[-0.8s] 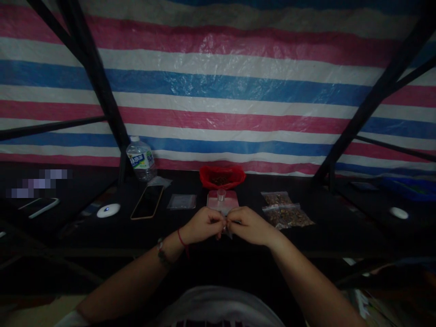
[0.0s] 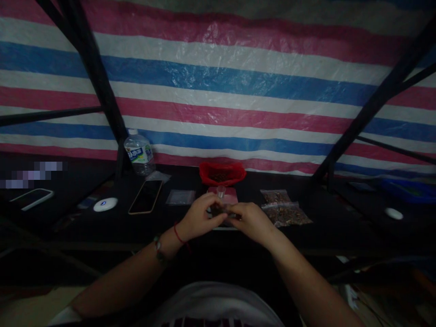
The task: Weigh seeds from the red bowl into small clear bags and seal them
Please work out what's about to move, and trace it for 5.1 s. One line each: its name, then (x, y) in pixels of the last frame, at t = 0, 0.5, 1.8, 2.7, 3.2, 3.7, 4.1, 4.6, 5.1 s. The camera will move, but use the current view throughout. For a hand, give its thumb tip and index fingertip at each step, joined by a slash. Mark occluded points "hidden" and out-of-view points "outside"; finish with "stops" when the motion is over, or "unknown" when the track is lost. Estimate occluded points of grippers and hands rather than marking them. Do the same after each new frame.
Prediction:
small clear seed bag: (220, 211) (226, 188) hidden (194, 164) (187, 198) hidden hidden hidden hidden
small clear seed bag: (275, 214) (275, 214) (275, 214) (275, 214) (275, 214) (276, 216) (262, 211) (233, 204) (226, 207)
left hand: (226, 218)/(223, 212) (221, 196)/(218, 187) unknown
right hand: (229, 220)/(223, 219) (244, 193)/(241, 194) (241, 198)/(238, 198) (240, 199)/(238, 200) (242, 199)/(239, 199) (269, 210)/(270, 205) (260, 212)/(255, 203) (238, 212)/(229, 196) (230, 212)/(226, 205)

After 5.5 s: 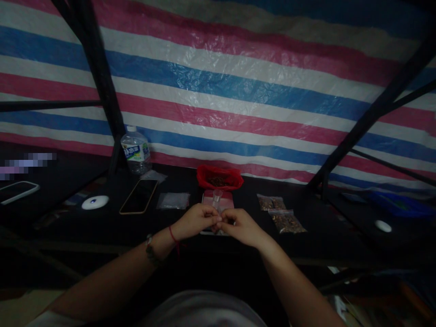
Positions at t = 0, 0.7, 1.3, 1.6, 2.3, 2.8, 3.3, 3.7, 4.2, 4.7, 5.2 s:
small clear seed bag: (221, 223) (228, 218) (226, 208) (217, 163) (212, 171) (213, 170) (215, 170) (215, 165) (220, 164) (180, 191) (181, 201)
left hand: (223, 220)/(220, 225) (223, 223)/(218, 230) (221, 216)/(220, 210) (211, 172)/(212, 168) (210, 169)/(210, 168) (210, 166)/(210, 166) (210, 164)/(209, 164) (212, 160)/(211, 160) (214, 160)/(215, 159) (176, 189)/(172, 186) (184, 204)/(186, 193)
right hand: (217, 225)/(219, 230) (229, 221)/(226, 221) (241, 201)/(235, 199) (251, 198)/(247, 195) (249, 200)/(244, 196) (249, 201)/(244, 197) (248, 200)/(243, 198) stops

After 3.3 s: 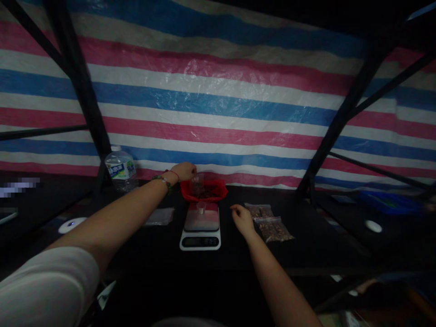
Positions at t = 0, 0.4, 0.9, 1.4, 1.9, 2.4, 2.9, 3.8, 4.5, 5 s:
small clear seed bag: (198, 183) (198, 177) (201, 176) (162, 206) (165, 216) hidden hidden hidden hidden hidden
stack of empty clear bags: (160, 216) (160, 216) (160, 216) (160, 216) (160, 216) (154, 227) (154, 219) (142, 223) (143, 231) (144, 225)
left hand: (194, 176)/(194, 176) (196, 172)/(196, 173) (196, 172)/(198, 171) (159, 205)/(156, 201) (168, 220)/(172, 207) (155, 229)/(162, 214) (151, 223)/(153, 218) (142, 228)/(147, 214) (140, 234)/(148, 211) (147, 222)/(153, 206)
right hand: (234, 211)/(229, 208) (234, 212)/(229, 209) (234, 213)/(228, 210) (234, 212)/(228, 211) (233, 213)/(228, 212) (210, 216)/(205, 215) (158, 223)/(153, 212) (156, 230)/(155, 212) (150, 241)/(146, 229) (164, 227)/(164, 221)

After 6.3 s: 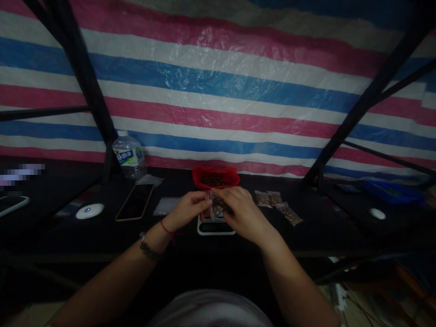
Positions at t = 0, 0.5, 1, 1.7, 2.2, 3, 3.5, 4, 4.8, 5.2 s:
small clear seed bag: (217, 206) (216, 212) (219, 221) (219, 220) (219, 216) (221, 176) (219, 176) (219, 176) (210, 157) (186, 184)
left hand: (215, 203)/(210, 211) (216, 208)/(212, 215) (222, 217)/(217, 224) (216, 220)/(215, 228) (216, 231)/(223, 215) (216, 179)/(218, 178) (216, 173)/(216, 173) (216, 169)/(216, 169) (200, 155)/(197, 151) (178, 186)/(173, 174)
right hand: (229, 209)/(212, 190) (221, 216)/(217, 211) (220, 217)/(224, 226) (227, 216)/(219, 219) (228, 226)/(222, 218) (247, 196)/(243, 187) (246, 196)/(244, 187) (247, 196)/(242, 190) (246, 198)/(241, 195) (225, 199)/(223, 187)

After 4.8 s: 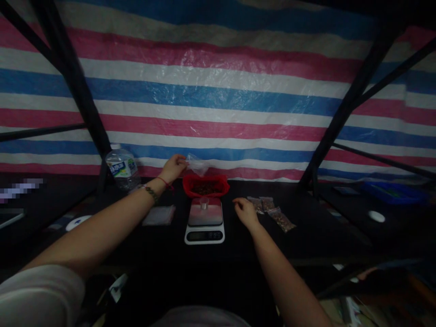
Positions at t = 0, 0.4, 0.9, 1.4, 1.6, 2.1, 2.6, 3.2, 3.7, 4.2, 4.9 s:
small clear seed bag: (197, 165) (170, 193) (159, 202) (165, 218) (162, 221) hidden hidden hidden hidden hidden hidden
small clear seed bag: (282, 220) (282, 220) (282, 220) (282, 220) (282, 220) (282, 220) (278, 217) (200, 208) (198, 217) (199, 228) (201, 227)
left hand: (188, 164)/(187, 160) (162, 196)/(159, 184) (149, 207)/(147, 196) (159, 222)/(167, 210) (158, 225)/(166, 213) (158, 220)/(166, 208) (187, 209)/(198, 204) (199, 210)/(196, 217) (197, 220)/(195, 229) (208, 225)/(205, 230) (205, 226)/(202, 234)
right hand: (237, 205)/(232, 202) (210, 206)/(209, 195) (171, 207)/(171, 197) (170, 218)/(169, 213) (154, 235)/(165, 214) (175, 218)/(178, 214) (278, 221)/(283, 222) (207, 216)/(198, 197) (205, 226)/(195, 205) (196, 233)/(206, 232) (204, 229)/(207, 236)

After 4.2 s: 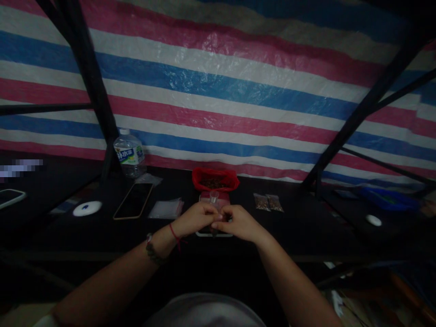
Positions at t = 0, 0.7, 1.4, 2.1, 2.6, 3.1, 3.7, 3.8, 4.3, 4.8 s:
small clear seed bag: (218, 221) (220, 220) (224, 219) (212, 177) (221, 174) (226, 170) (221, 167) (215, 165) (170, 199) (172, 205)
left hand: (224, 218)/(220, 223) (220, 219)/(217, 226) (223, 221)/(218, 231) (209, 188)/(211, 181) (217, 175)/(221, 168) (220, 171)/(222, 171) (216, 163)/(219, 161) (207, 161)/(207, 156) (162, 199)/(161, 188) (175, 210)/(174, 196)
right hand: (212, 225)/(221, 225) (220, 222)/(222, 229) (225, 223)/(218, 222) (249, 190)/(250, 193) (247, 194)/(247, 197) (246, 195)/(246, 197) stops

